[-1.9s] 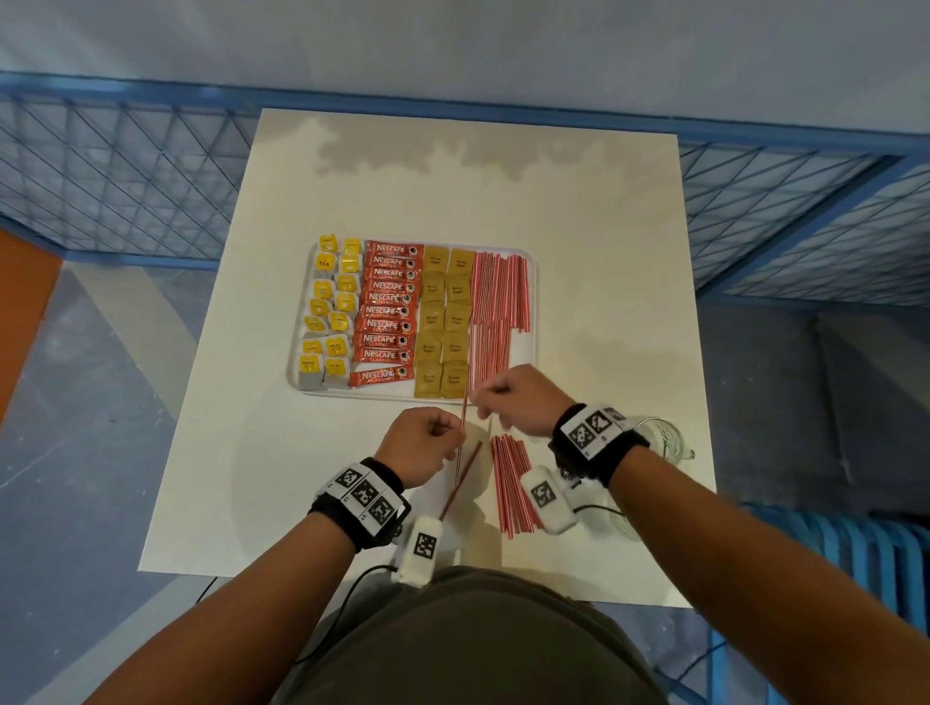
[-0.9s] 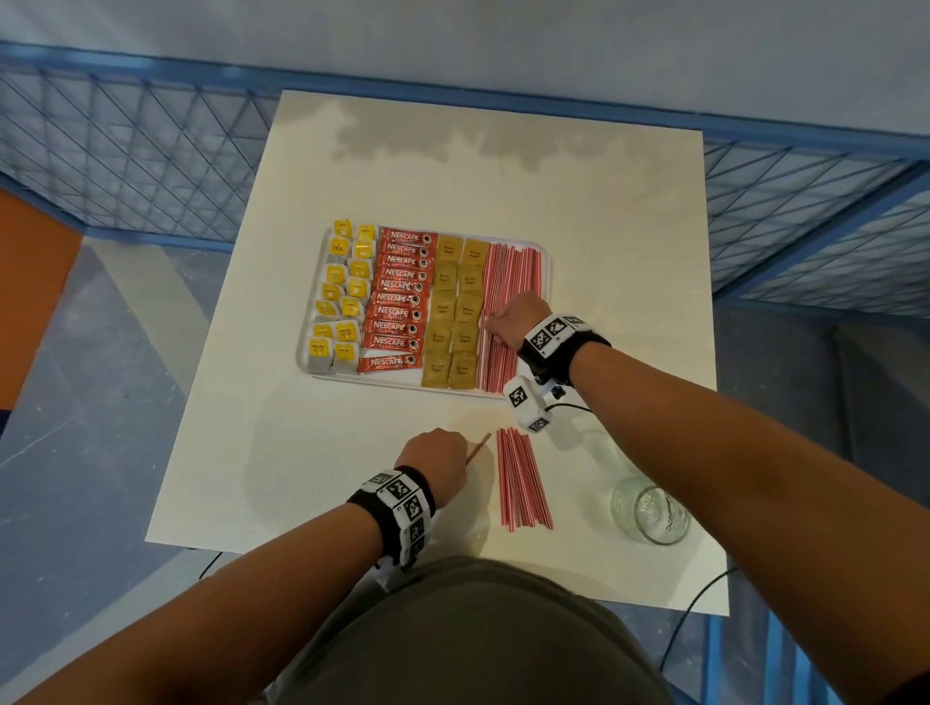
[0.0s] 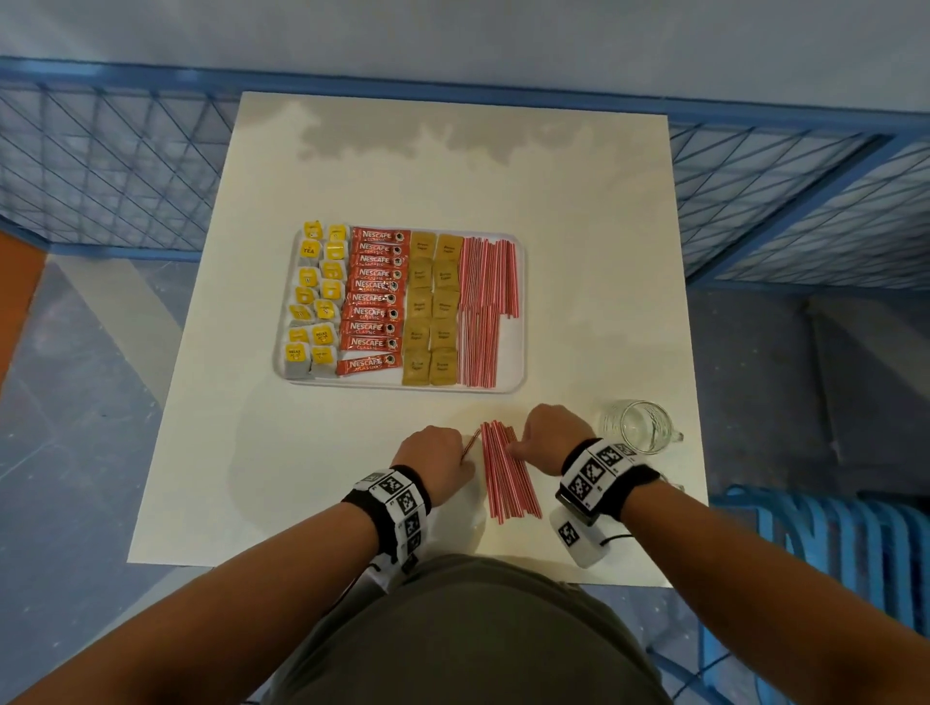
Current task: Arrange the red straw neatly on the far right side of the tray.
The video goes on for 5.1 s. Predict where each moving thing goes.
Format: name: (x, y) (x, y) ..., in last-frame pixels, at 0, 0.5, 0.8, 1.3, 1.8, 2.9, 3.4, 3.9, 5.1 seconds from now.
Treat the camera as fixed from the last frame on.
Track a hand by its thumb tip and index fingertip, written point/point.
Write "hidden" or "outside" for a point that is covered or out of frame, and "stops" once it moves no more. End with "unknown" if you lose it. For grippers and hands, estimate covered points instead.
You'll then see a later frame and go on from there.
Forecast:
pile of red straws: (506, 471) (501, 472) (487, 471) (483, 471) stops
small bunch of red straws: hidden hidden hidden hidden hidden (462, 446) (479, 352) (470, 353) hidden
left hand: (468, 456)/(452, 465) (498, 459)/(477, 460) (483, 459)/(470, 473) (471, 457)/(468, 465) (472, 459)/(460, 472) (465, 429)/(476, 435) (478, 459)/(458, 453) (470, 459)/(454, 460) (468, 448)/(465, 444)
right hand: (507, 447)/(538, 453) (523, 454)/(530, 478) (511, 452)/(502, 458) (512, 448)/(508, 458) (509, 454)/(522, 471) (470, 393)/(472, 411) (472, 302)/(481, 326) (461, 308)/(473, 325) (473, 394)/(483, 415)

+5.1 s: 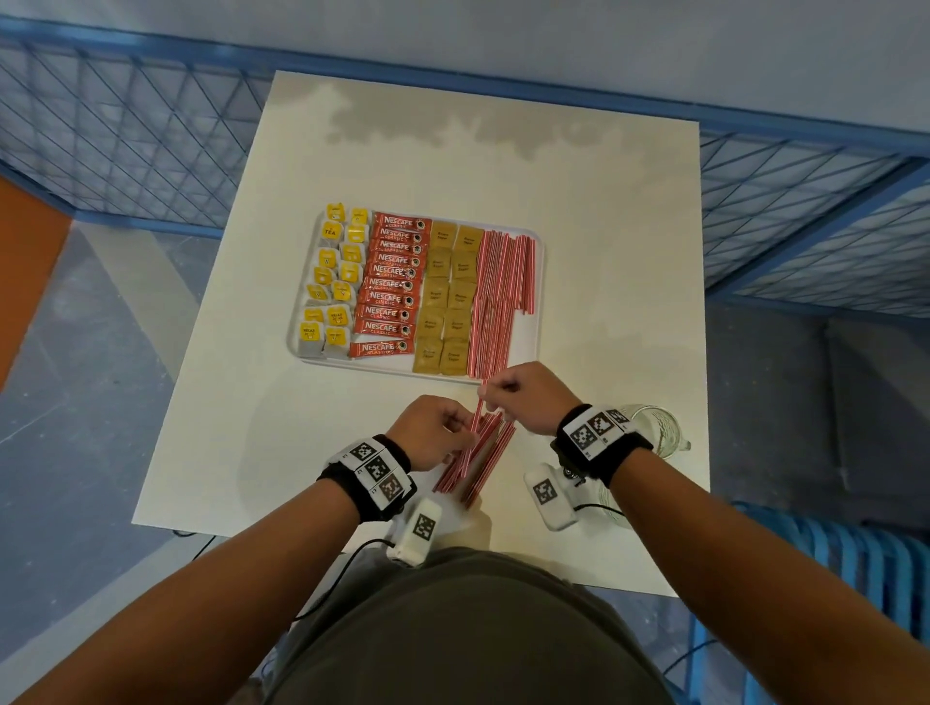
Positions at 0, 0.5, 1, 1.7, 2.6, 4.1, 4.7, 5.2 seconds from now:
small bunch of red straws: (472, 433) (484, 425) (496, 340) (496, 346) hidden hidden hidden hidden
small bunch of red straws: hidden hidden hidden hidden (465, 443) (520, 343) (509, 350) (509, 343)
left hand: (474, 439)/(471, 434) (483, 436)/(479, 428) (491, 461)/(469, 445) (471, 451)/(469, 449) (471, 441)/(469, 439) (485, 452)/(469, 429) (468, 444)/(469, 450) (468, 442)/(474, 446)
right hand: (483, 386)/(492, 408) (490, 385)/(498, 405) (501, 296)/(511, 318) (504, 312)/(509, 323) (480, 395)/(489, 416) (522, 304)/(537, 324) (510, 315)/(523, 320) (515, 323)/(526, 345)

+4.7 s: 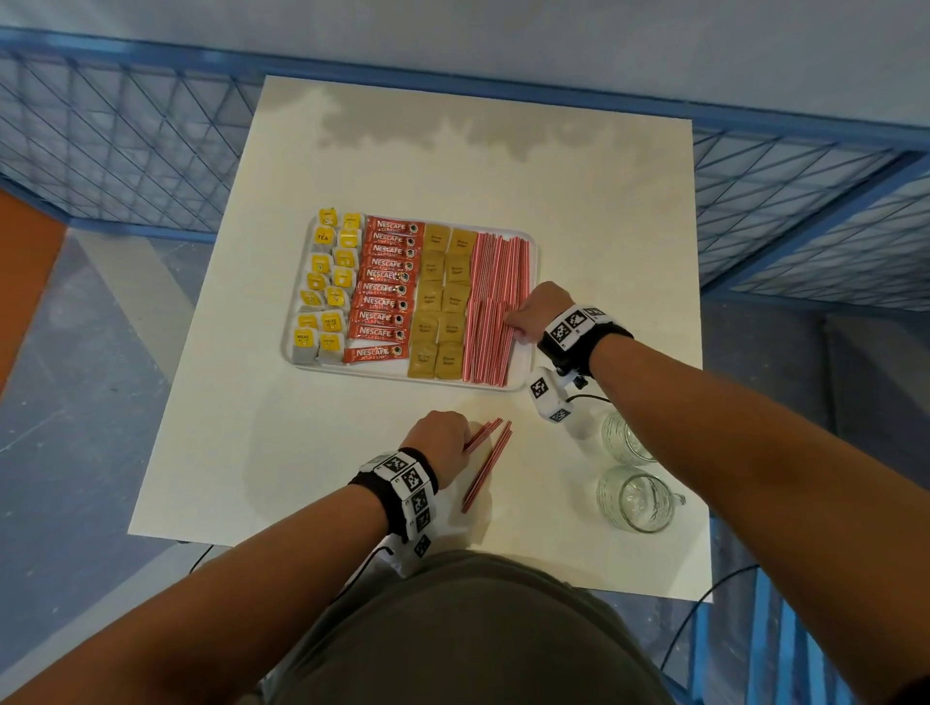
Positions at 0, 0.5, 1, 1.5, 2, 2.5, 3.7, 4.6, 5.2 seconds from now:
small bunch of red straws: hidden (478, 434) (463, 449) (460, 448) (469, 433) (470, 436) (511, 350) (509, 347) hidden
left hand: (465, 448)/(465, 454) (464, 447)/(471, 450) (466, 450)/(466, 453) (472, 444)/(468, 446) (477, 432)/(474, 449) (476, 422)/(477, 447) (490, 458)/(469, 451) (468, 457)/(471, 460) (465, 448)/(471, 449)
right hand: (504, 318)/(518, 322) (509, 326)/(522, 347) (485, 412)/(487, 413) (481, 412)/(479, 413) (482, 387)/(486, 403) (476, 394)/(485, 415) (521, 322)/(531, 326) (508, 408)/(511, 424) (487, 404)/(488, 414)

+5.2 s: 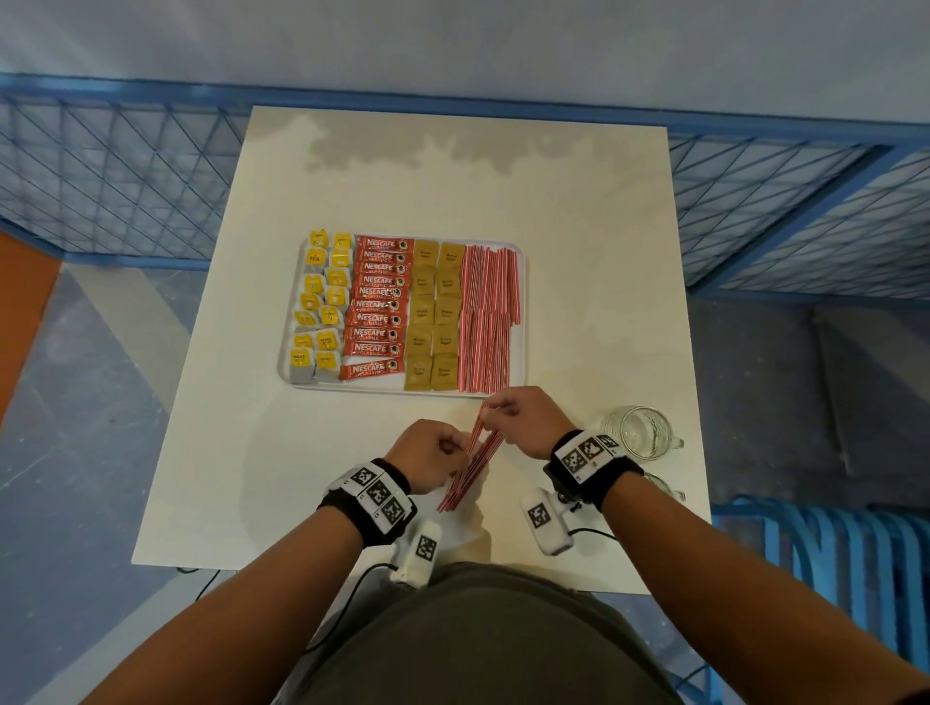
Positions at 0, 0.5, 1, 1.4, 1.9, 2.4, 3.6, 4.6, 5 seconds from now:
pile of red straws: (471, 471) (472, 471) (472, 471) (472, 471) (472, 471) (476, 464) (481, 450) (461, 475) (468, 468)
small bunch of red straws: (472, 439) (469, 434) (469, 421) (471, 418) (471, 422) (516, 339) (510, 353) (511, 352) hidden
small bunch of red straws: hidden hidden hidden hidden hidden hidden hidden (477, 447) (499, 387)
left hand: (464, 458)/(470, 458) (466, 447)/(469, 444) (465, 433)/(476, 432) (466, 427)/(481, 426) (469, 422)/(483, 423) (491, 467)/(472, 457) (465, 462)/(467, 468) (482, 444)/(482, 447) (489, 453)/(482, 447)
right hand: (484, 412)/(485, 422) (481, 403)/(482, 402) (476, 389)/(470, 361) (480, 387)/(479, 367) (479, 383)/(490, 408) (518, 304)/(532, 324) (508, 344)/(533, 366) (488, 402)/(490, 420) (504, 341)/(516, 365)

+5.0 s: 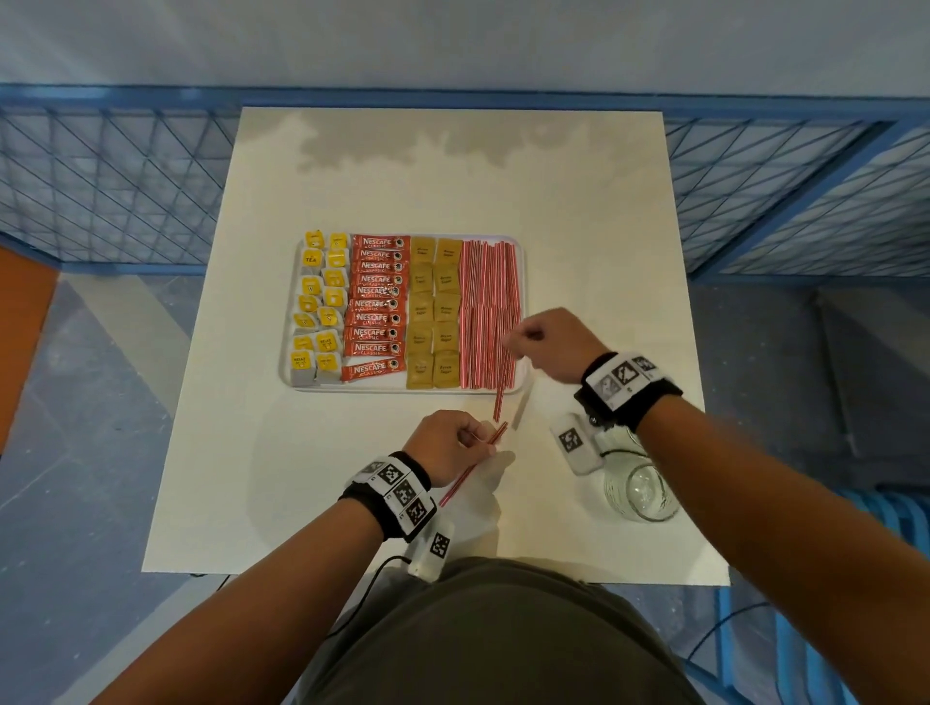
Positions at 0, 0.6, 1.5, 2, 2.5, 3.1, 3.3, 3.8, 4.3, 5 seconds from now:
pile of red straws: (474, 465) (488, 442) (487, 443) (488, 443) (487, 442) (488, 444) (485, 443) (482, 447) stops
small bunch of red straws: (501, 382) (517, 345) (514, 347) (515, 346) (515, 345) (516, 348) hidden hidden hidden hidden
left hand: (494, 449)/(486, 443) (477, 454)/(471, 459) (469, 451)/(463, 461) (464, 452)/(460, 461) (461, 451)/(454, 458) (467, 459)/(462, 457) (465, 458)/(455, 459) (467, 451)/(455, 462) stops
right hand: (505, 336)/(518, 360) (518, 311)/(537, 330) (506, 357)/(536, 362) (507, 367)/(532, 367) (509, 365)/(534, 373) (499, 434)/(501, 424) (497, 440)/(489, 426) (492, 436)/(497, 439) stops

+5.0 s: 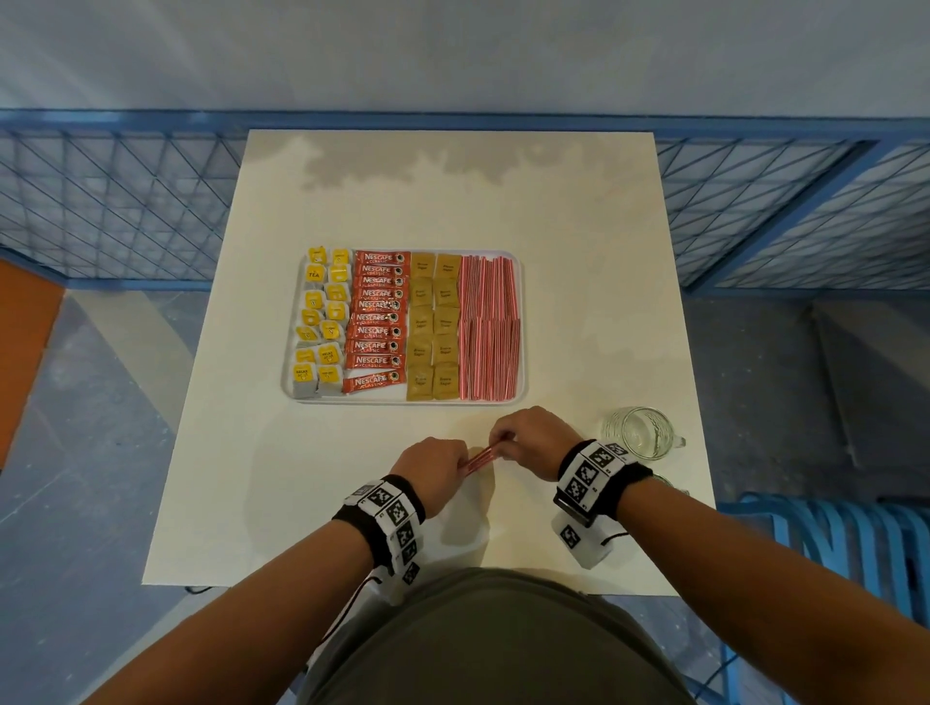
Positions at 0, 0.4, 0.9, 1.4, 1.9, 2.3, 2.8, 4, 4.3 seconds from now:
small bunch of red straws: hidden (474, 432) (473, 435) (478, 429) (519, 348) (515, 357) stops
left hand: (465, 460)/(459, 468) (469, 453)/(473, 459) (476, 441)/(476, 454) (481, 436)/(483, 450) (479, 467)/(471, 455) (461, 460)/(461, 466) (459, 460)/(455, 469) (460, 460)/(453, 470) (452, 458)/(450, 471)
right hand: (495, 448)/(493, 451) (485, 418)/(481, 417) (477, 415)/(480, 424) (480, 402)/(488, 419) (519, 330)/(531, 347) (520, 335)/(536, 335) (510, 332)/(533, 338) (516, 321)/(499, 310) (495, 325)/(474, 307)

